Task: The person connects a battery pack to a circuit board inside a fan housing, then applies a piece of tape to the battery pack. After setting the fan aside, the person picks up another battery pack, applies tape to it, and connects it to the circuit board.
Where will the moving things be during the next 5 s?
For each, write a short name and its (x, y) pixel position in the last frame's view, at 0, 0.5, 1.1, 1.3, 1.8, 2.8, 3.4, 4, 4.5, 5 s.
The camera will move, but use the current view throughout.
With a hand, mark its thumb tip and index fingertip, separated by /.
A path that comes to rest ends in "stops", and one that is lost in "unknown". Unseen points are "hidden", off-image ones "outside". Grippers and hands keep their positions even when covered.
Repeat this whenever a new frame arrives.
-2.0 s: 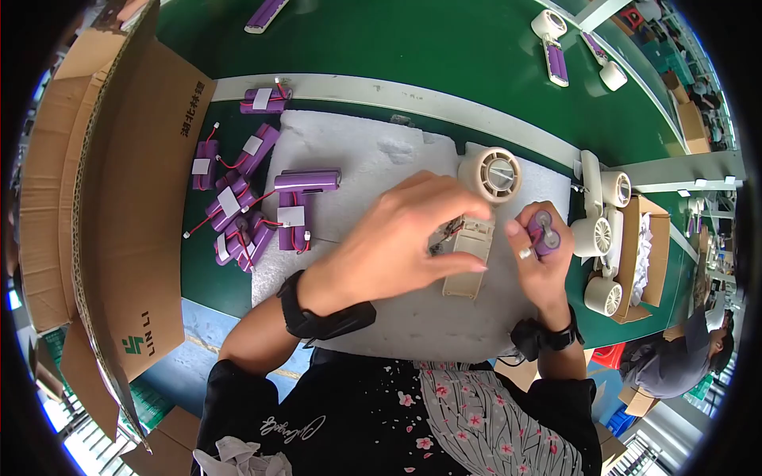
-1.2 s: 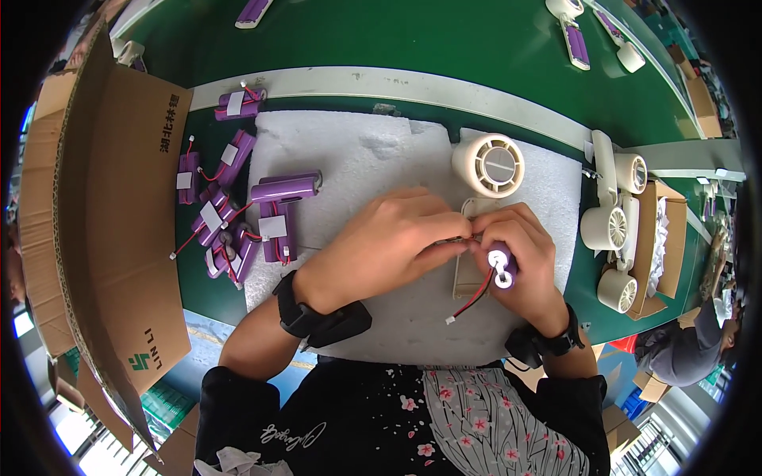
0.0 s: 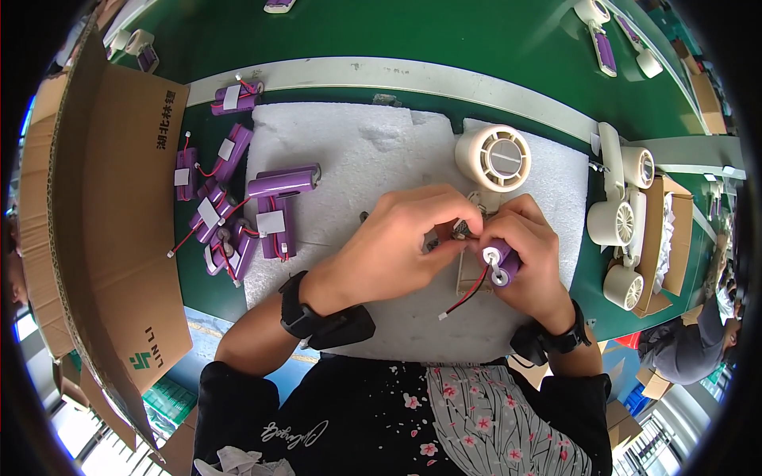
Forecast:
purple battery pack: (500, 262) (543, 237) (530, 243) (527, 231) (522, 231) (517, 237) (515, 236) (518, 237) (510, 240) (514, 244)
small green circuit board: (460, 230) (445, 230) (456, 220) hidden hidden (454, 214) (457, 211) (460, 216) (468, 212) (478, 224)
left hand: (455, 245)/(472, 230) (454, 239)/(465, 231) (466, 238)/(462, 230) (462, 221)/(457, 224) (461, 220)/(464, 222) (452, 233)/(476, 203) (449, 237)/(473, 198) (450, 240)/(475, 202) (445, 231)/(479, 197) (448, 237)/(491, 207)
right hand: (482, 252)/(484, 241) (507, 220)/(521, 208) (496, 229)/(493, 213) (487, 236)/(486, 217) (477, 234)/(478, 217) (475, 240)/(474, 226) (478, 238)/(475, 225) (476, 240)/(480, 227) (470, 252)/(471, 235) (475, 241)/(487, 222)

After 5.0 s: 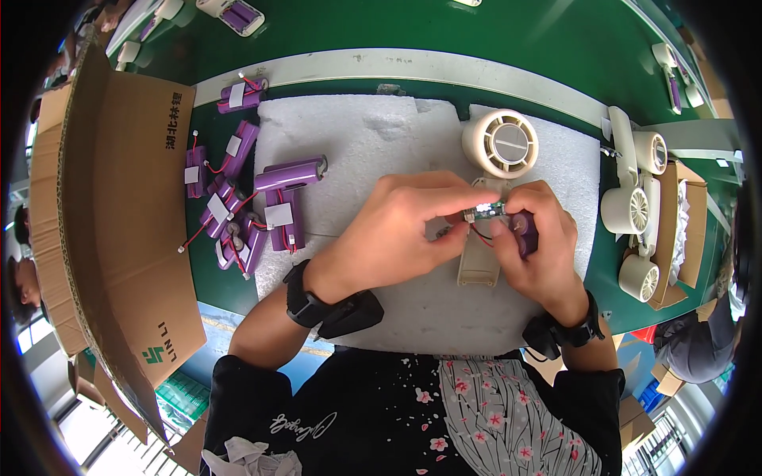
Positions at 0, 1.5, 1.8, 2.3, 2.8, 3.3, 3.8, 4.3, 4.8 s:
small green circuit board: (486, 212) (495, 205) stops
left hand: (456, 226)/(497, 194) (462, 218)/(485, 197) (463, 217)/(486, 198) (465, 214)/(488, 198) (467, 214)/(487, 198) (468, 212)/(488, 196) (465, 216)/(485, 197) stops
right hand: (484, 229)/(495, 210) (486, 221)/(492, 184) (488, 221)/(497, 183) (490, 218)/(498, 184) (489, 220)/(497, 181) (493, 220)/(497, 182) (496, 218)/(498, 183) (504, 220)/(503, 198) (506, 216)/(508, 196)

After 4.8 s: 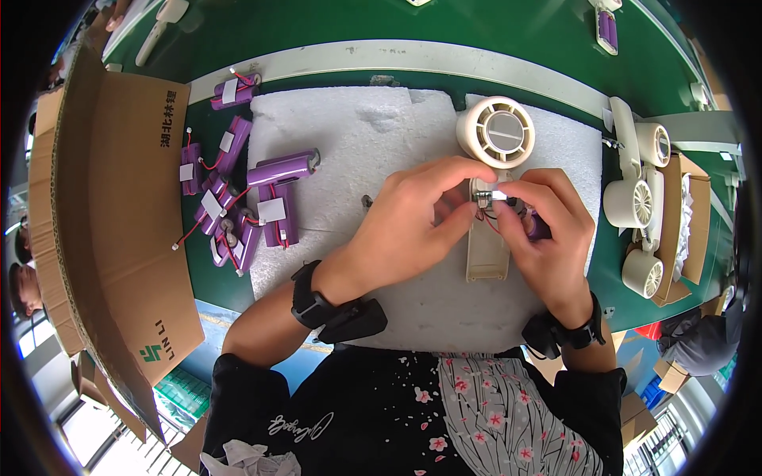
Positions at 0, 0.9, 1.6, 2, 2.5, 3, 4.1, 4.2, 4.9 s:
cream handheld fan housing: (491, 178) (491, 178) (491, 178) (491, 178) (491, 178) (491, 178) (466, 162) stops
purple battery pack: (535, 223) (535, 217) (508, 201) (505, 195) (500, 198) (500, 193) (514, 261) (511, 262) (518, 249)
small green circuit board: (491, 198) (498, 205) (459, 171) (457, 168) (451, 169) (453, 165) (465, 176) (462, 178) (470, 183)
left hand: (466, 211)/(489, 177) (468, 206)/(506, 191) (448, 186)/(472, 163) (443, 183)/(468, 160) (437, 184)/(462, 160) (439, 182)/(464, 157) (440, 194)/(469, 169) (439, 197)/(467, 170) (450, 205)/(472, 177)
right hand: (503, 209)/(504, 188) (507, 232)/(517, 201) (529, 213)/(530, 197) (517, 220)/(521, 210) (515, 219)/(522, 215) (521, 212)/(527, 208) (508, 272)/(487, 196) (512, 278)/(487, 195) (526, 309)/(500, 197)

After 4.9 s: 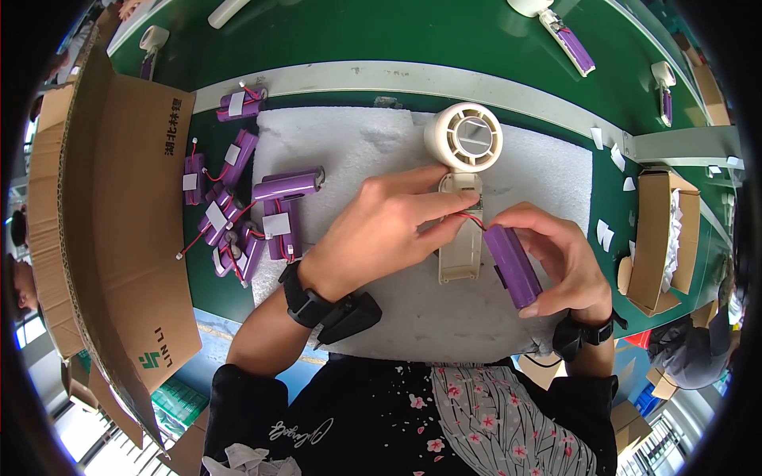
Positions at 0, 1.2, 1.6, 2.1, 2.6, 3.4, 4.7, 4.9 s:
cream handheld fan housing: (461, 186) (475, 199) (477, 195) (478, 190) (608, 29) stops
purple battery pack: (512, 265) (474, 259) (473, 255) (471, 248) (610, 47) stops
purple battery pack: (287, 186) (287, 186) (287, 186) (287, 186) (287, 186) (269, 139) (438, 177) (423, 188)
left hand: (447, 223)/(469, 197) (441, 228)/(481, 204) (452, 253)/(481, 202) (459, 250)/(483, 197) (451, 201)/(461, 159) (279, 160)/(289, 120) outside outside
right hand: (519, 322)/(496, 217) (477, 295)/(477, 253) (466, 283)/(478, 230) (469, 287)/(469, 227) (540, 140)/(546, 91) (460, 149)/(462, 141) (427, 198)/(440, 148) (419, 208)/(428, 152)

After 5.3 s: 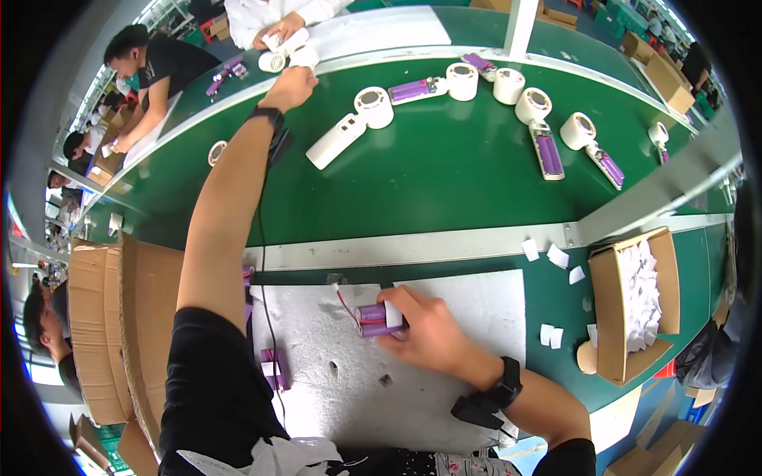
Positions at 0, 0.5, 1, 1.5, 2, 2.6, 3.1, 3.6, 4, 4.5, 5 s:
purple battery pack: (382, 319) (427, 295) (429, 350) (426, 386) (408, 395) (403, 395) (399, 396) (415, 391) (424, 379) (418, 380) (425, 375)
cream handheld fan housing: (302, 62) (327, 151) (392, 351) (387, 344) (384, 348) stops
left hand: (317, 79)/(306, 79) (295, 188)/(293, 188) (376, 409)/(369, 400) (371, 385)/(364, 366) (365, 387)/(369, 375) (354, 385)/(366, 382) (363, 386)/(368, 372) (362, 386)/(370, 372) (358, 385)/(369, 375) (367, 381)/(372, 375) (370, 380)/(377, 373)
right hand: (382, 333)/(384, 302) (389, 281)/(397, 281) (403, 359)/(415, 347) (402, 365)/(409, 365) (392, 379)/(380, 367) (388, 379)/(371, 364) (386, 381)/(364, 356) (383, 390)/(387, 366) (404, 381)/(410, 359) (396, 384)/(390, 373) (399, 371)/(397, 363)

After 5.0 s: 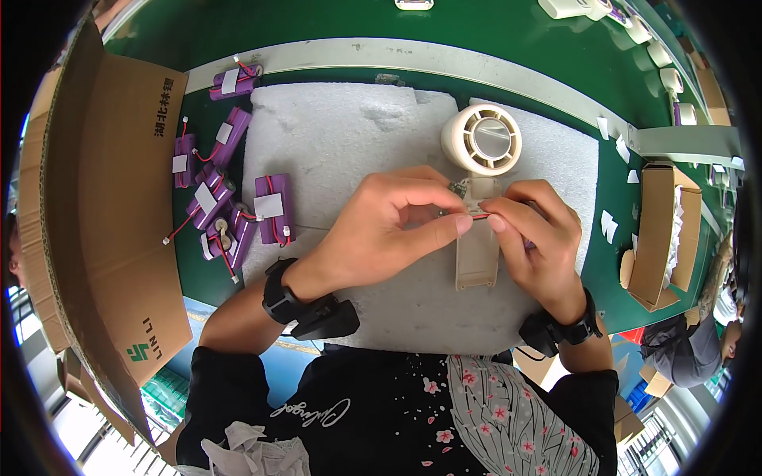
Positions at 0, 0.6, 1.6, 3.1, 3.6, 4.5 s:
purple battery pack: (530, 226) (531, 224) (527, 223) (516, 242) (519, 236) (517, 229)
small green circuit board: hidden hidden (452, 204) (479, 211) (484, 206) (486, 200)
left hand: (456, 226)/(466, 217) (459, 223)/(469, 215) (449, 236)/(472, 192) (457, 224)/(487, 192) (454, 221)/(477, 194) (454, 215)/(480, 194)
right hand: (491, 218)/(492, 206) (484, 221)/(491, 209) (490, 224)/(484, 211) (484, 225)/(495, 194) (481, 220)/(496, 188) (485, 214)/(490, 181)

